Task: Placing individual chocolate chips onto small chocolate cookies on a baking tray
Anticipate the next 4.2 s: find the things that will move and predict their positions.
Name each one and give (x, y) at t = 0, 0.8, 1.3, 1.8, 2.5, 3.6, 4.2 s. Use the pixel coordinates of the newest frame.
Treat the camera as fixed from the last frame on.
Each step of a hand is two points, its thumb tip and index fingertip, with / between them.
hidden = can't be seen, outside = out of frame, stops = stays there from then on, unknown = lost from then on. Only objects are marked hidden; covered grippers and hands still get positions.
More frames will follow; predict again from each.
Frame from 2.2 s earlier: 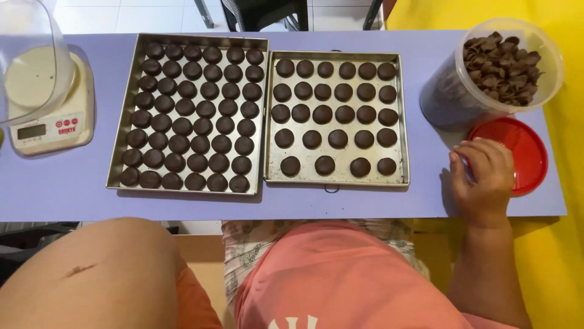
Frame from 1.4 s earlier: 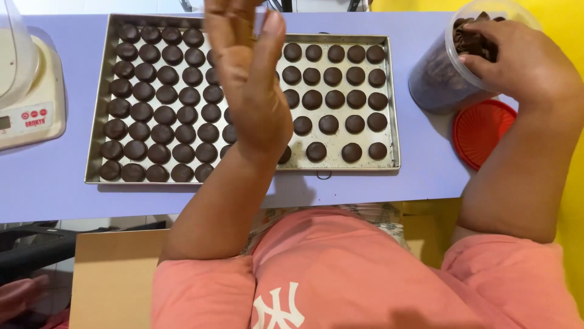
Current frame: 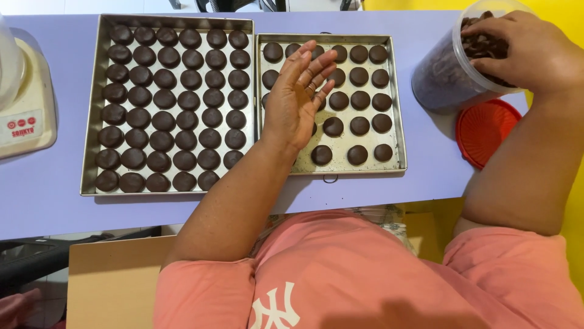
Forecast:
handful of chocolate chips: hidden hidden (542, 34) (467, 53) (310, 93) (296, 90) (297, 91)
left hand: (308, 55)/(313, 44) (311, 59)/(316, 49) (324, 67)/(330, 55) (303, 61)/(337, 47) (292, 60)/(326, 43) (275, 60)/(308, 44) (275, 59)/(309, 44)
right hand: (476, 64)/(467, 30) (515, 31)/(553, 20) (528, 22)/(549, 10) unknown

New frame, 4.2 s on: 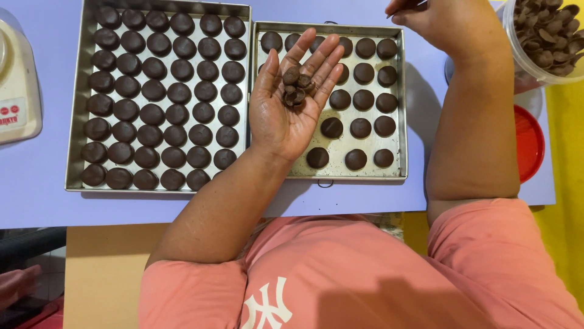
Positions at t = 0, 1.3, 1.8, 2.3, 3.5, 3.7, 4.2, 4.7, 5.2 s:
handful of chocolate chips: (296, 87) (296, 87) (297, 88) (297, 86) (306, 91) (308, 93) (307, 95) (302, 91) (302, 92)
single chocolate chip: (391, 15) (391, 43) (387, 47) (389, 46) hidden hidden hidden (388, 49) hidden
single chocolate chip: hidden hidden hidden hidden hidden hidden (311, 77) (345, 57) (367, 45)
left hand: (273, 51)/(312, 34) (274, 50)/(313, 35) (275, 50)/(313, 36) (274, 50)/(313, 36) (285, 51)/(327, 39) (287, 53)/(324, 49) (289, 54)/(328, 45) (280, 52)/(320, 40) (280, 52)/(322, 40)
right hand: (397, 16)/(393, 13) (395, 35)/(388, 27) (395, 48)/(388, 38) (398, 42)/(394, 34) (345, 38)/(335, 34) (324, 68)/(306, 63) (320, 77)/(307, 66) unknown

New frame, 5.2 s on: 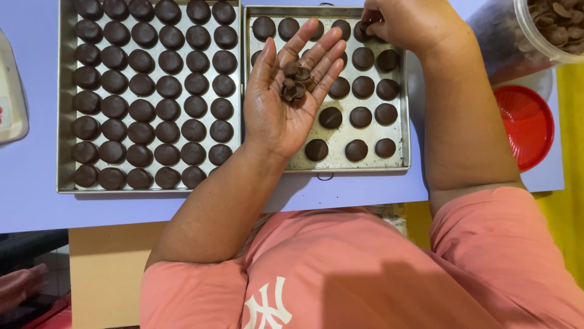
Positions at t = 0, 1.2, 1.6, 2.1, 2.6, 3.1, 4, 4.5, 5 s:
single chocolate chip: hidden hidden hidden (306, 72) (324, 37) (333, 32) (343, 25) (341, 28) hidden
left hand: (270, 40)/(315, 25) (271, 40)/(316, 26) (273, 39)/(318, 25) (278, 41)/(323, 34) (273, 39)/(316, 30) (259, 40)/(301, 23) (259, 40)/(302, 23) (261, 39)/(302, 23) (265, 40)/(311, 22)
right hand: (372, 31)/(368, 26) (376, 23)/(368, 26) (335, 30)/(325, 24) (307, 74)/(292, 64) (326, 43)/(315, 30) unknown

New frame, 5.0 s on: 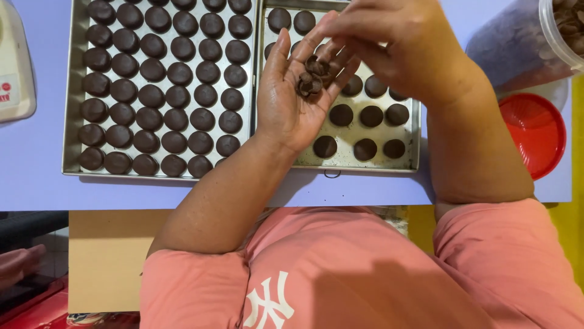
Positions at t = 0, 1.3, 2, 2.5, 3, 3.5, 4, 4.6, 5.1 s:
handful of chocolate chips: (312, 77) (320, 86) (323, 81) (310, 79) (311, 76) (311, 75) (311, 76) (330, 87) (322, 89)
single chocolate chip: hidden (332, 53) (352, 32) (386, 50) (405, 61) stops
single chocolate chip: hidden hidden hidden hidden hidden hidden hidden (358, 55) (389, 26)
left hand: (285, 34)/(331, 18) (323, 44)/(335, 35) (326, 46)/(337, 32) (304, 37)/(332, 29) (306, 37)/(332, 28) (306, 38)/(331, 27) (306, 37)/(332, 28) (318, 41)/(357, 40) (310, 40)/(354, 39)
right hand: (337, 27)/(325, 20) (344, 45)/(340, 44) (354, 42)/(353, 22) unknown

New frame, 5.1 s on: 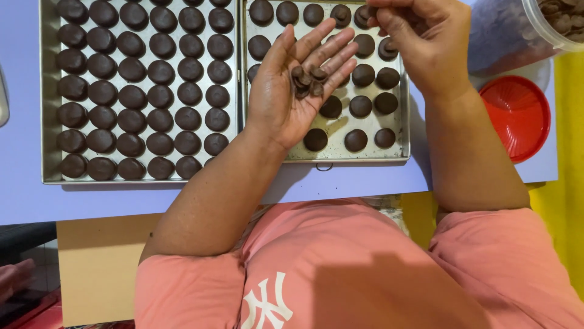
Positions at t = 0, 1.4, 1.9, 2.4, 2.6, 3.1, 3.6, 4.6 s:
handful of chocolate chips: (308, 80) (303, 79) (303, 79) (302, 76) (302, 76) (303, 80) (303, 80) (288, 74)
single chocolate chip: (372, 12) (363, 44) stops
single chocolate chip: hidden hidden hidden hidden hidden (314, 70) (327, 37) hidden
left hand: (292, 29)/(338, 27) (286, 28)/(328, 21) (286, 27)/(328, 21) (273, 23)/(320, 11) (272, 22)/(319, 10) (277, 23)/(326, 12) (278, 22)/(327, 11) (256, 25)/(299, 8)
right hand: (373, 18)/(370, 4) (372, 41)/(365, 38) (370, 44)/(363, 41) (371, 7)/(364, 5) (322, 58)/(318, 57) (323, 67)/(309, 64) (336, 33)/(324, 35) unknown

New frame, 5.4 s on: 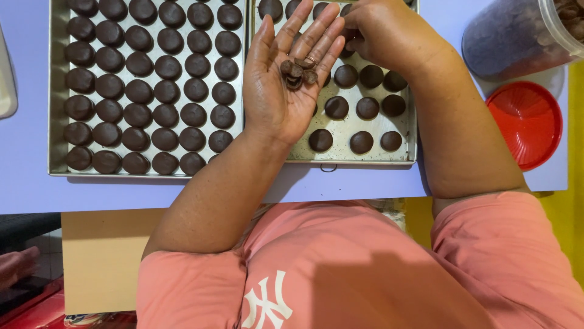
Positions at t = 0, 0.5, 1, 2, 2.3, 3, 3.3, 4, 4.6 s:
handful of chocolate chips: (297, 73) (298, 73) (307, 74) (311, 76) (309, 72) (305, 72) (281, 61) (287, 63) (286, 63)
single chocolate chip: hidden hidden hidden (310, 60) (320, 46) (335, 27) (351, 5) hidden hidden
left hand: (267, 20)/(312, 4) (267, 21)/(312, 5) (273, 20)/(323, 6) (288, 22)/(334, 12) (293, 20)/(333, 14) (288, 22)/(330, 13) (251, 16)/outside (255, 18)/(297, 1) (255, 18)/(298, 1)
right hand: (350, 42)/(352, 43) (353, 39)/(356, 44) (344, 33)/(341, 30) (317, 53)/(304, 50) (323, 42)/(314, 39) (349, 27)/(342, 28) (349, 6)/(365, 10) (325, 39)/(329, 42) (325, 40)/(327, 42)

